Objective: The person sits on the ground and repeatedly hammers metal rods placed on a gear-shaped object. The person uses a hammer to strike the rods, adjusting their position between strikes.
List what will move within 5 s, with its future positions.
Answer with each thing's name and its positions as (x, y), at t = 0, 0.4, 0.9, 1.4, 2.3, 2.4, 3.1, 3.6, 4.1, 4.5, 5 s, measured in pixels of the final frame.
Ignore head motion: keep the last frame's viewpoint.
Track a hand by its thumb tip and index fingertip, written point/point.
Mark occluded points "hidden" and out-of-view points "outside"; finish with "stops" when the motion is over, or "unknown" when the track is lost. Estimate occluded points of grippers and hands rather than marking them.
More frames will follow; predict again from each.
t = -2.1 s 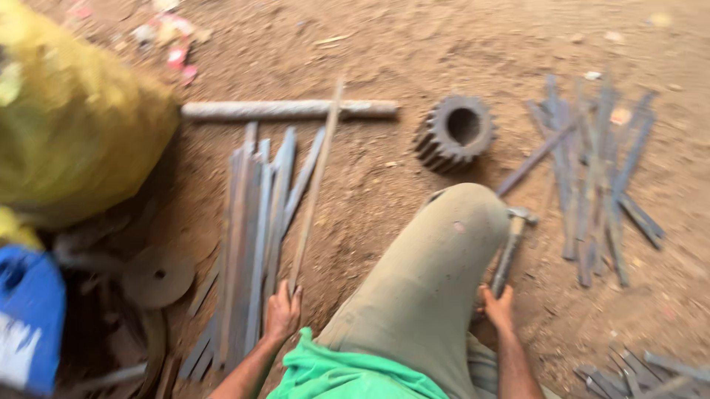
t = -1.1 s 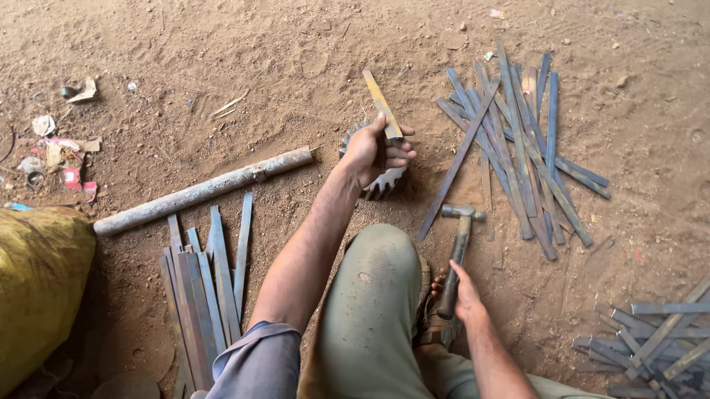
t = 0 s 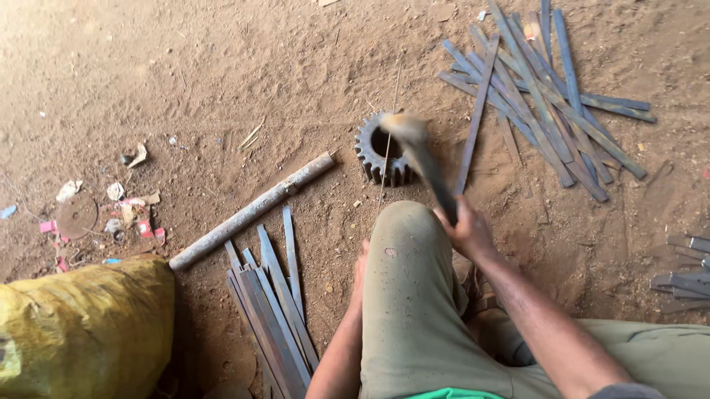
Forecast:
ball-peen hammer: (427, 168) (545, 108) (474, 148) (475, 185) (482, 204) (485, 202) (481, 210) (480, 208) (478, 165) (450, 156) (497, 203)
yellowish flat metal strip: (388, 150) (388, 155) (383, 160) (377, 163) (375, 25) (396, 4) (397, 115) (393, 103) (387, 101) (390, 99) (386, 121)
left hand: (379, 245)/(377, 252) (362, 269)/(380, 286) (354, 282)/(369, 302) (350, 280)/(367, 303) (326, 92)/(373, 93) (368, 115)/(388, 119) (393, 141)/(404, 140) (392, 126)/(402, 128) (370, 186)/(368, 187) (368, 183)/(371, 192) (382, 160)/(399, 168)
right hand: (436, 209)/(450, 205) (468, 167)/(468, 166) (468, 209)/(480, 205) (476, 226)/(493, 210) (485, 240)/(501, 223) (485, 242)/(501, 224) (478, 249)/(495, 246) (475, 249)/(486, 254) (478, 227)/(482, 229) (445, 204)/(459, 202) (492, 249)/(504, 249)

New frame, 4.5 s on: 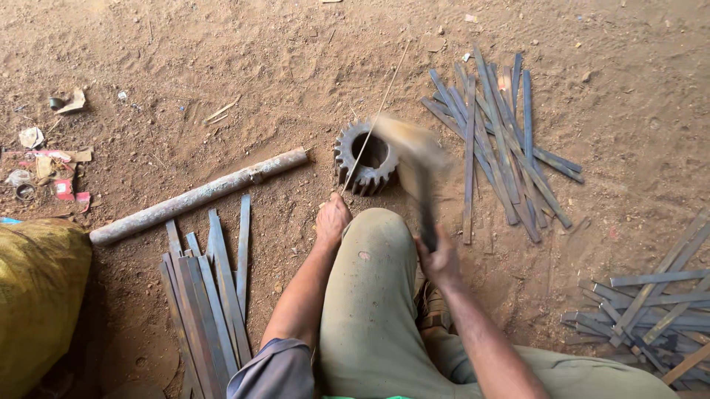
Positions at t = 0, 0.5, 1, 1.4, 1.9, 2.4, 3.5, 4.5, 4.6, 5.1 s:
ball-peen hammer: (424, 188) (451, 239) (455, 244) (444, 206) (397, 187) (450, 236) (462, 180) (445, 191) (457, 210) (448, 243)
yellowish flat metal strip: (374, 122) (368, 142) (383, 124) (368, 124) (370, 125) (377, 137) (363, 173) (357, 190) (353, 186) outside
left hand: (337, 197)/(337, 207) (357, 178)/(371, 189) (381, 143)/(395, 149) (348, 194)/(346, 205) (347, 197)/(342, 211) (373, 158)/(389, 173) (346, 264)/(333, 261) (324, 295)/(317, 302) (333, 285)/(323, 283) (328, 89)/(349, 101)
right hand: (413, 232)/(424, 232) (441, 280)/(450, 282) (441, 270)/(441, 274) (432, 260)/(439, 256) (412, 236)/(423, 216) (444, 276)/(458, 260) (424, 235)/(440, 229) (439, 247)/(451, 241) (446, 259)/(463, 250) (438, 277)/(461, 261)

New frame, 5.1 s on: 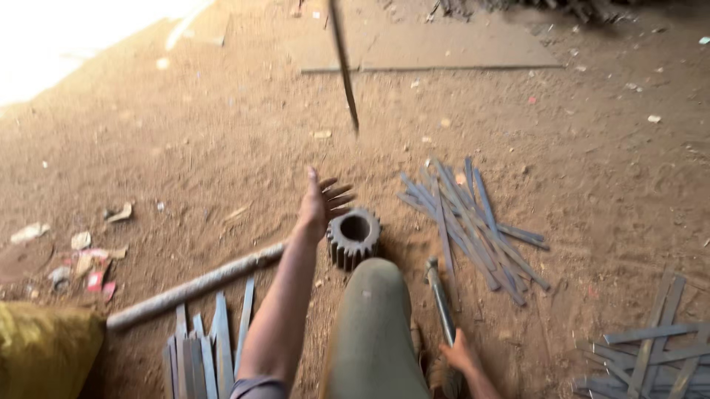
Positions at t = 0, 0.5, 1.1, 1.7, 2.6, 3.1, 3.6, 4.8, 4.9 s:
ball-peen hammer: (442, 305) (445, 297) (448, 299) (450, 302) (438, 279) (376, 224) (389, 198) (377, 162) (367, 186)
yellowish flat metal strip: (344, 67) (345, 241) (369, 210) (379, 202) (358, 215) (350, 221) (350, 245) (335, 285) (333, 285)
left hand: (320, 166)/(337, 177) (343, 260)/(340, 273) (361, 227)/(377, 226) (374, 208)/(380, 213) (335, 269)/(340, 277) (338, 294)/(344, 306) (339, 320)/(348, 332) (315, 373)/(329, 390) (314, 376)/(328, 393)
right hand: (436, 338)/(457, 323) (438, 334)/(455, 318) (446, 344)/(460, 332) (444, 346)/(461, 346) (439, 319)/(448, 308) (394, 264)/(403, 243) (402, 235)/(397, 242) (391, 224)/(391, 210) (380, 235)/(384, 232)

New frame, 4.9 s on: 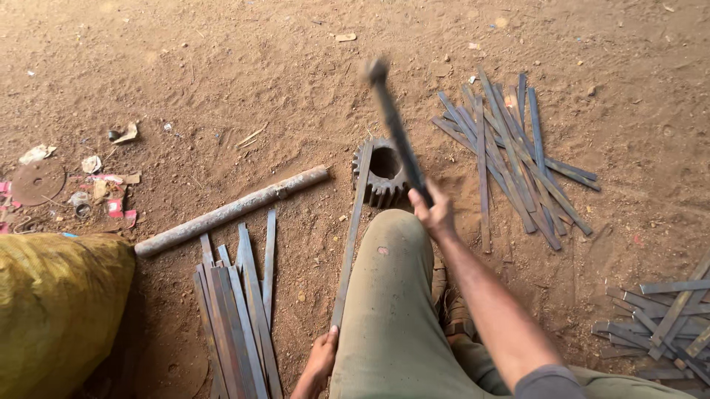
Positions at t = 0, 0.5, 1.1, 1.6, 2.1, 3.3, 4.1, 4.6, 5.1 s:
ball-peen hammer: (398, 133) (482, 246) (478, 257) (477, 255) (474, 264) (458, 276) (465, 263) (467, 262) (461, 267)
yellowish flat metal strip: (352, 235) (377, 185) (407, 144) (414, 142) (408, 151) (483, 198) stops
blue-gray flat metal strip: hidden hidden hidden hidden hidden hidden hidden (200, 274) (329, 222)
left hand: (334, 326)/(348, 341) (351, 248)/(353, 270) (400, 159)/(422, 160) (405, 150)/(424, 164) (410, 193)/(409, 193) outside (284, 280)/(270, 289) (206, 289)/(207, 277) (326, 229)/(326, 231)
right hand: (411, 192)/(415, 188) (483, 275)/(482, 276) (479, 290)/(480, 291) (476, 293)/(478, 295) (468, 302)/(481, 303) (438, 291)/(458, 281) (456, 302)/(468, 303) (453, 299)/(467, 298) (450, 300)/(463, 302)

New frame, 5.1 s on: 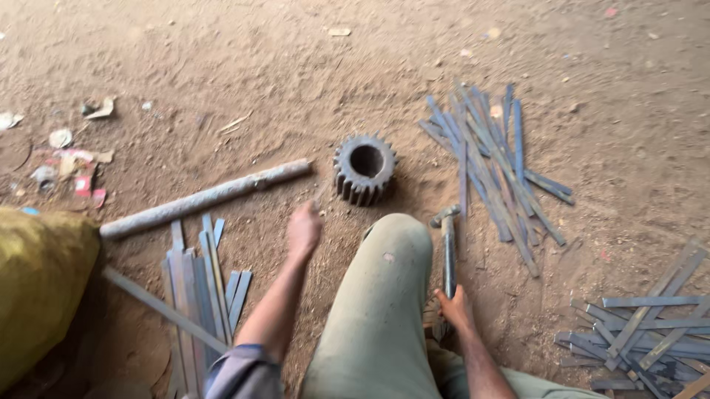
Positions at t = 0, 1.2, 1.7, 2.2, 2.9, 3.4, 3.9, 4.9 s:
ball-peen hammer: (448, 253) (515, 231) (462, 131) (459, 166) (472, 171) (490, 109) (422, 167) (582, 223)
blue-gray flat metal strip: (319, 197) (366, 176) (365, 173) (367, 173) (366, 174) (369, 176) (369, 173) (350, 177)
left hand: (316, 204)/(316, 206) (344, 226)/(343, 244) (346, 224)/(340, 241) (345, 222)/(343, 242) (344, 225)/(339, 240) (349, 225)/(341, 238) (349, 222)/(342, 237) (325, 223)/(335, 240)
right hand: (434, 285)/(447, 287) (443, 232)/(446, 225) (436, 205)/(437, 204) (420, 213)/(422, 213) (426, 214)/(427, 203) (448, 201)/(450, 188) (421, 231)/(426, 231) (495, 187)/(528, 171)

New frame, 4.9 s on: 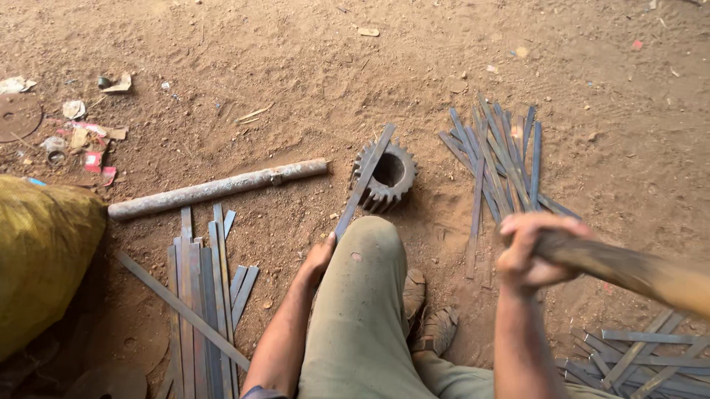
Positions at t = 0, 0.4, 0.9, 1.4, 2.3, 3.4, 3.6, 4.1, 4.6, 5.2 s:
ball-peen hammer: (621, 268) (402, 189) (519, 141) (461, 100) (420, 151) (425, 257) (469, 214) (397, 193) (509, 175) (468, 118)
blue-gray flat metal strip: (361, 188) (357, 193) (350, 190) (349, 193) (342, 204) (355, 183) (356, 184) (356, 192) (353, 196) (349, 196)
left hand: (332, 232)/(339, 251) (335, 238)/(332, 261) (333, 238)/(333, 261) (335, 253)/(339, 265) (320, 296)/(321, 303) (335, 259)/(339, 266) (328, 273)/(332, 279) (330, 275)/(337, 280) (328, 284)/(333, 291) (329, 283)/(334, 284)
right hand: (531, 222)/(569, 211) (401, 223)/(411, 218) (432, 198)/(435, 193) (439, 198)/(454, 167) (414, 213)/(429, 186) (414, 279)/(420, 289) (445, 250)/(443, 252) (399, 233)/(406, 237) (439, 214)/(443, 209) (435, 202)/(439, 187)

